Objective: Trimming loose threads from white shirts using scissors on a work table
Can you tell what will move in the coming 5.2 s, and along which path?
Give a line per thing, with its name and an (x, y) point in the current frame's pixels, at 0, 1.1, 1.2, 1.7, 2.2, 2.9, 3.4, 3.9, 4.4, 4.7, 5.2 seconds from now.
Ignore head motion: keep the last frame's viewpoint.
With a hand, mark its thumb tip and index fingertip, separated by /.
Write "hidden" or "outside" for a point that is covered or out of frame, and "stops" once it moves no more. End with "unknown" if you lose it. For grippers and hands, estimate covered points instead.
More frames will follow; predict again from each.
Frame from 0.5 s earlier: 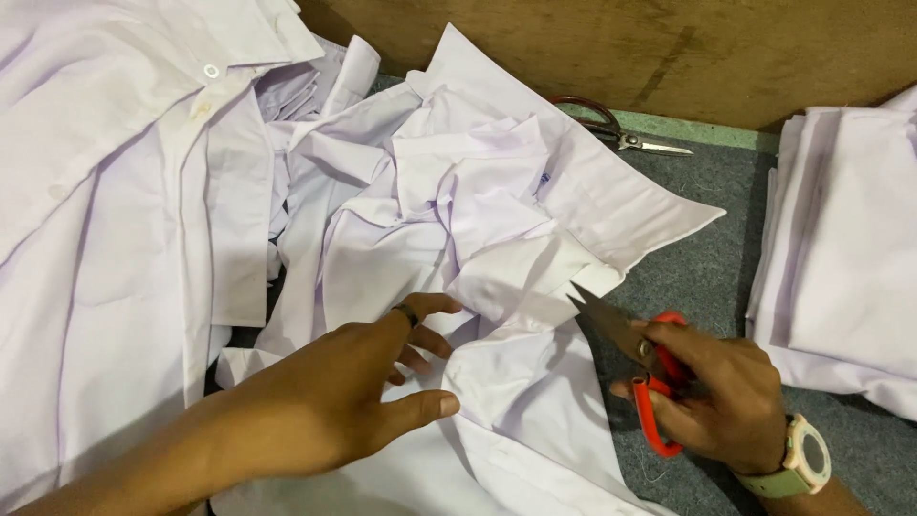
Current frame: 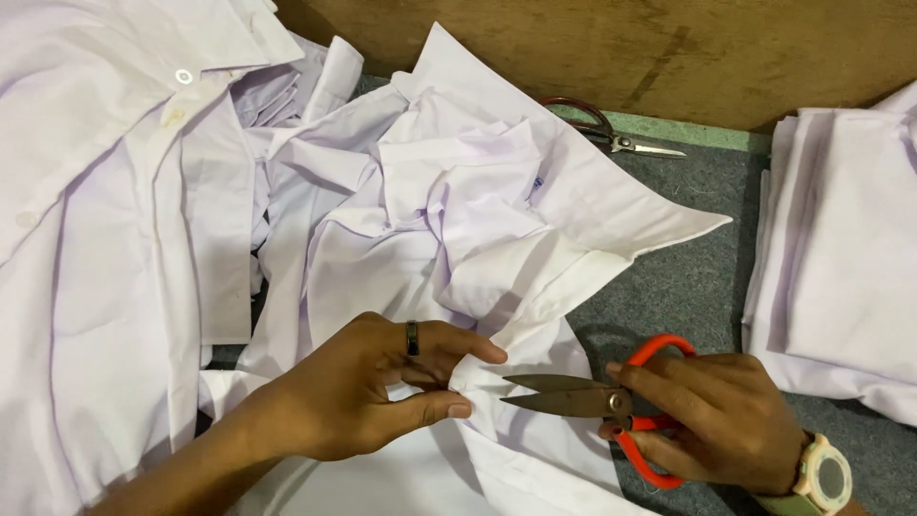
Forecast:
red-handled scissors: (616, 403) (581, 398) (581, 396) (578, 398) stops
left hand: (467, 409)/(500, 361) (460, 375)/(449, 354) (460, 374)/(447, 357) (459, 375)/(443, 327) (459, 374)/(442, 356) (460, 376)/(453, 339) (456, 364)/(454, 337) (458, 372)/(456, 329) (457, 375)/(450, 329) (456, 374)/(451, 333) (453, 366)/(458, 340)
right hand: (625, 423)/(617, 368) (601, 417)/(598, 364) (598, 415)/(597, 363) (597, 417)/(595, 366) (600, 421)/(595, 364) (597, 415)/(601, 366) (596, 421)/(597, 372) (601, 420)/(600, 366) (600, 417)/(601, 368) (601, 426)/(598, 372) (599, 431)/(594, 375)

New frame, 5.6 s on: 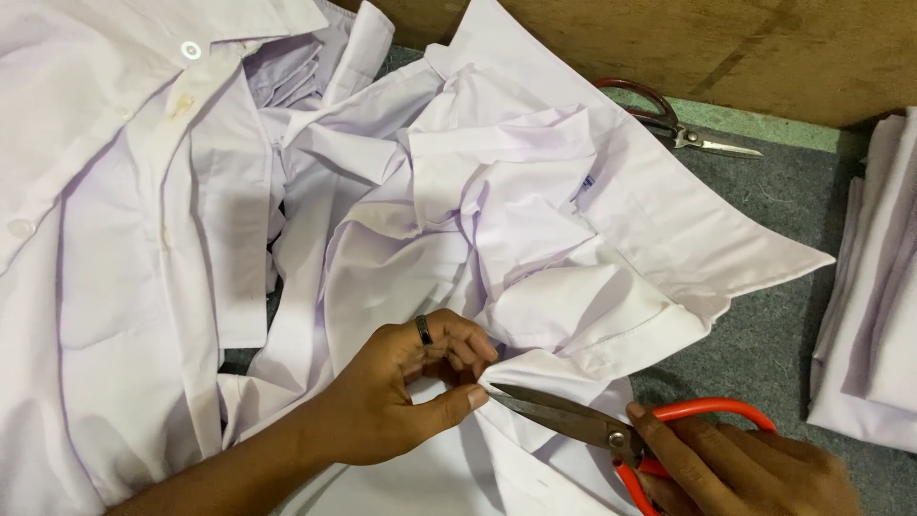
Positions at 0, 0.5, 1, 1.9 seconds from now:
left hand: (484, 393)/(493, 365) (478, 395)/(479, 378) (477, 400)/(480, 388) (474, 405)/(474, 391)

